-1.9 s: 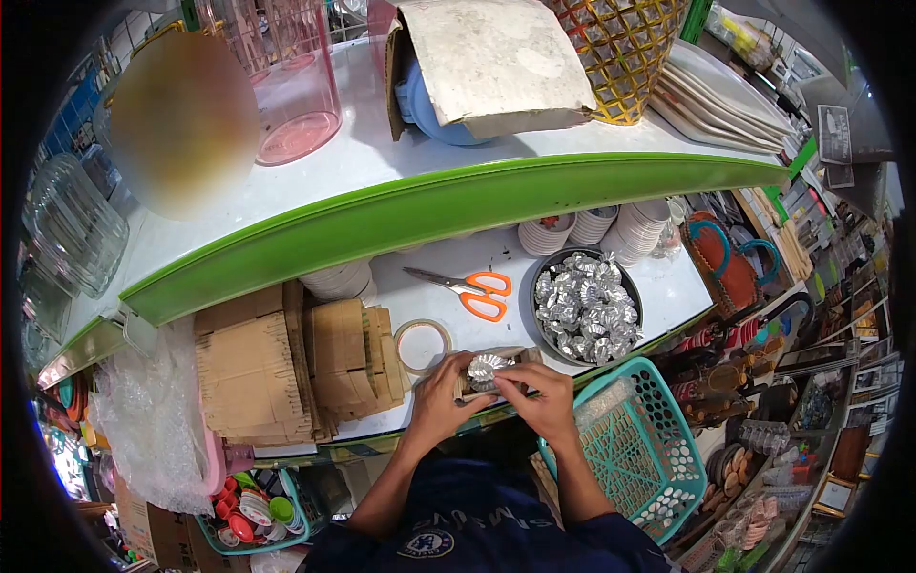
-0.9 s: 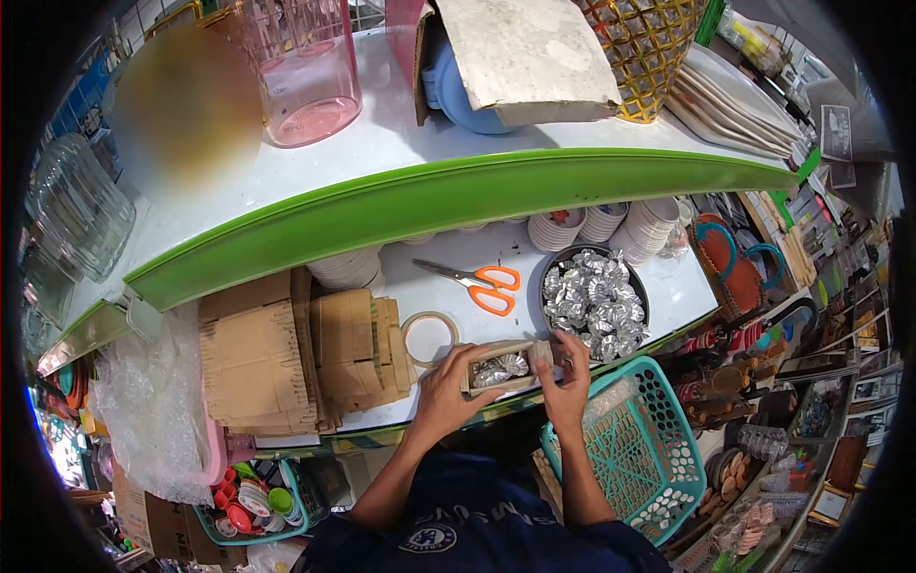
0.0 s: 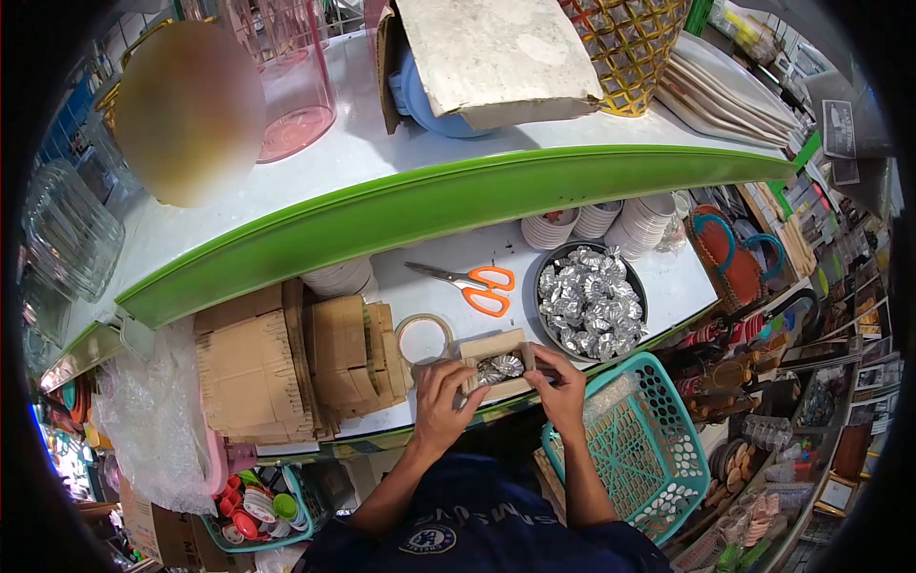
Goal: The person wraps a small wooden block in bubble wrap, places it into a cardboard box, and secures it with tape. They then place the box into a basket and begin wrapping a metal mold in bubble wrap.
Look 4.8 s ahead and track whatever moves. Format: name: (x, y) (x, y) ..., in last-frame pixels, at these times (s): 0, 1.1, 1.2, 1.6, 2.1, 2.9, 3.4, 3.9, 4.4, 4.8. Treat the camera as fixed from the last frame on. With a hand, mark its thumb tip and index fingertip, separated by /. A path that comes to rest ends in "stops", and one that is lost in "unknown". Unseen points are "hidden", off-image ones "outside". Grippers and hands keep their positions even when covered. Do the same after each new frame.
roll of clear tape: (424, 341) (424, 341) (424, 341) (424, 341) (424, 341) (444, 326) (456, 362) (467, 379) (465, 384) (479, 397)
left hand: (484, 391)/(470, 369) (475, 382)/(467, 353) (475, 381)/(470, 357) (475, 379)/(470, 366) (474, 381)/(472, 366) (453, 359)/(456, 335) (457, 392)/(451, 365) (466, 415)/(463, 389) (467, 420)/(464, 394) (487, 436)/(481, 416)
right hand: (523, 374)/(530, 347) (527, 371)/(524, 360) (528, 370)/(524, 359) (528, 368)/(527, 354) (521, 374)/(524, 351) (518, 378)/(527, 350) (509, 367)/(518, 341) (507, 367)/(517, 332) (521, 377)/(527, 342) (491, 428)/(477, 403)

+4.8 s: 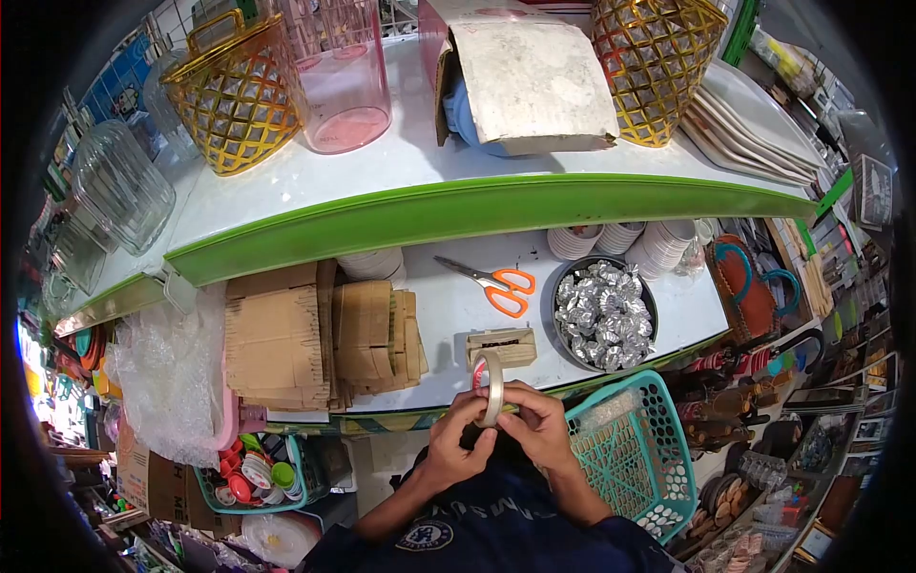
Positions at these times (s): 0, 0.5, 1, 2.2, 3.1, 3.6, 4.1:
roll of clear tape: (488, 387) (477, 387) (475, 388) (481, 428) (482, 421) (471, 429) (449, 426)
left hand: (490, 425)/(487, 406) (498, 422)/(492, 414) (495, 422)/(490, 415) (483, 441)/(480, 397) (492, 424)/(488, 395) (488, 422)/(494, 418) (463, 416)/(467, 412)
right hand: (495, 417)/(485, 392) (490, 419)/(480, 404) (486, 416)/(480, 402) (504, 413)/(503, 412) (501, 424)/(500, 417) (514, 327)/(520, 316) (505, 304)/(502, 275)

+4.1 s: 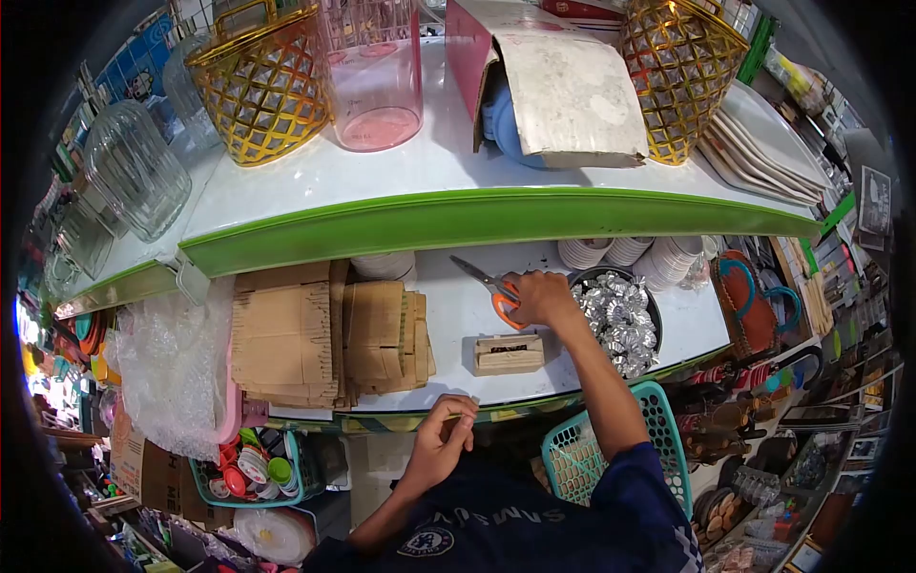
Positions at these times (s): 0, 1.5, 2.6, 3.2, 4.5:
roll of clear tape: (457, 428) hidden (469, 437) (451, 389) (455, 390)
orange-handled scissors: (495, 285) (526, 426) (576, 362) (535, 301) (500, 290)
left hand: (471, 419)/(475, 415) (464, 412)/(467, 409) (495, 441)/(472, 389) (505, 430)/(495, 380) (502, 422)/(468, 365)
right hand: (514, 310)/(512, 281) (552, 449)/(543, 413) (587, 390)/(588, 355) (542, 324)/(548, 300) (517, 303)/(511, 282)

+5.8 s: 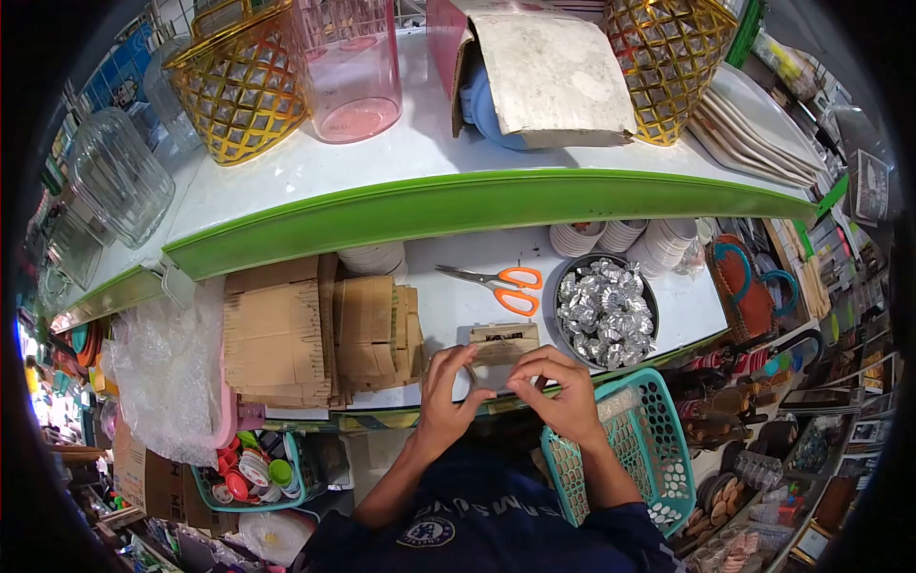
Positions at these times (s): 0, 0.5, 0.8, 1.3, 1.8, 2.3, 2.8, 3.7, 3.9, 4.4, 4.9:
strip of clear tape: (499, 393) (504, 341) (504, 339) (501, 340) (494, 337) (482, 339) (483, 341) hidden hidden hidden hidden
left hand: (496, 391)/(471, 345) (483, 350)/(483, 333) (480, 352)/(481, 338) (481, 351)/(481, 334) (481, 358)/(480, 341) (483, 366)/(478, 344) (484, 367)/(481, 355) (482, 366)/(482, 356) (481, 366)/(482, 357) (480, 366)/(486, 355) (485, 366)/(481, 362)
right hand: (508, 387)/(508, 380) (524, 347)/(525, 341) (521, 342)/(522, 337) (519, 341)/(520, 336) (508, 338)/(511, 332) (483, 337)/(489, 334) (486, 340)/(489, 332) (482, 338)/(490, 319) stops

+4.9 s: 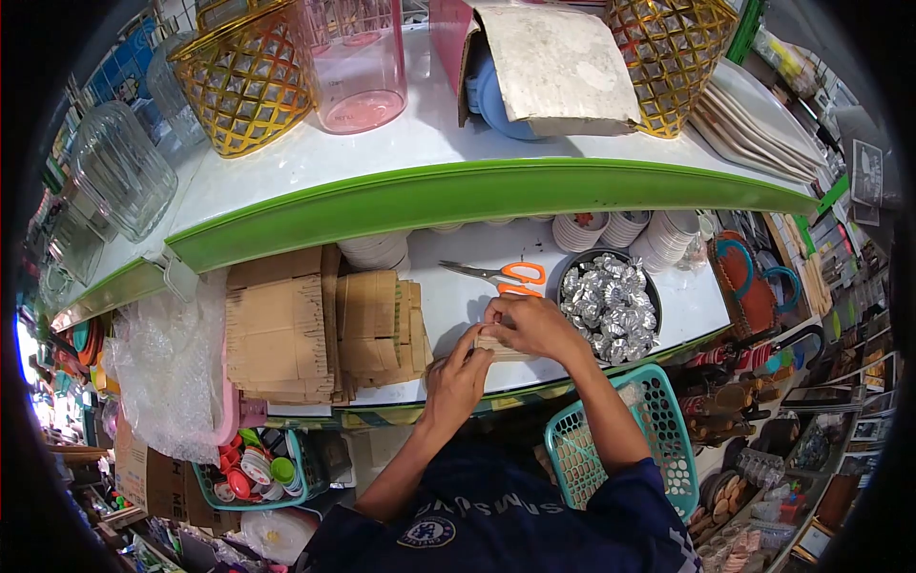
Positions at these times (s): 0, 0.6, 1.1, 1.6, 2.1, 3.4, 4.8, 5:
small cardboard box: (505, 345) (510, 349) (514, 355) (526, 358) (498, 380) (226, 399) (332, 343) (393, 340)
sheet of bubble wrap: hidden hidden hidden hidden hidden hidden (307, 317) (327, 299)
left hand: (488, 361)/(484, 357) (486, 358)/(487, 340) (518, 413)/(524, 407) (499, 389)/(517, 363) (466, 386)/(465, 362) (171, 366)/(160, 341) (187, 363)/(173, 349) (190, 361)/(176, 344)
right hand: (487, 338)/(494, 320) (490, 337)/(482, 320) (500, 332)/(500, 322) (533, 336)/(544, 330) (522, 366)/(520, 338) (221, 391)/(228, 363) (355, 355)/(348, 313) (430, 357)/(418, 312)

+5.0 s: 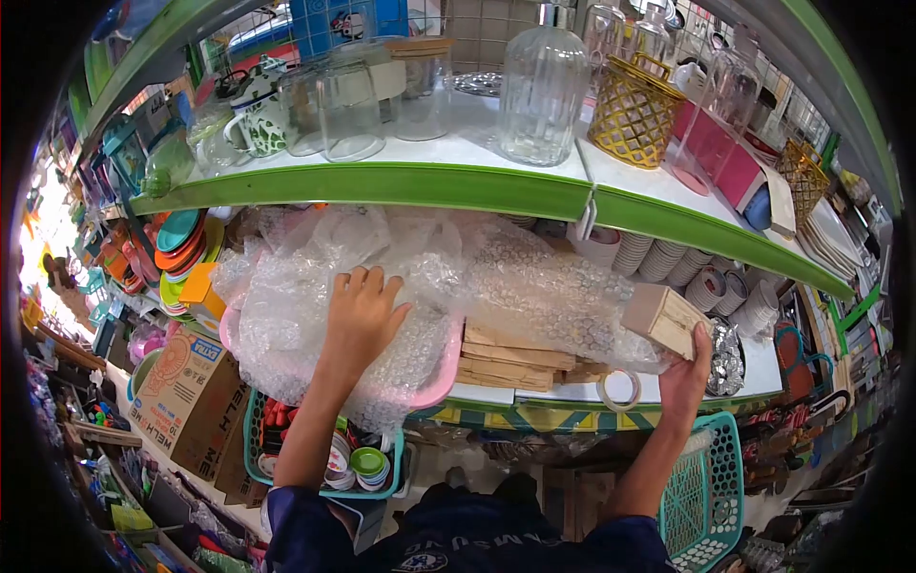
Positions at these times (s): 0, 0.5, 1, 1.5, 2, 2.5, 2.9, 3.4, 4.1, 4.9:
small cardboard box: (667, 321) (660, 342) (712, 378) (687, 390) (676, 386) (673, 386) (666, 375) (668, 377) (695, 389) (658, 338)
roll of clear tape: (618, 388) (618, 388) (618, 388) (618, 388) (615, 385) (625, 378) (555, 292) (515, 301) stops
sheet of bubble wrap: (555, 297) (553, 317) (613, 333) (655, 336) (639, 324) (639, 324) (639, 324) (639, 324) (632, 345) (623, 337)
left hand: (401, 309)/(397, 285) (567, 437)/(561, 418) (659, 358)/(652, 325) (665, 284)/(644, 264) (646, 402)/(650, 378) (642, 407)/(666, 380) (602, 333)/(629, 293) (638, 361)/(651, 348) (643, 395)/(650, 370) (651, 390)/(646, 371)
right hand: (703, 327)/(685, 305) (693, 337)/(678, 318) (736, 380)/(727, 365) (700, 396)/(698, 387) (690, 389)/(688, 381) (685, 388)/(684, 379) (678, 378)/(677, 368) (684, 379)/(679, 370) (707, 396)/(710, 384) (674, 338)/(666, 330)

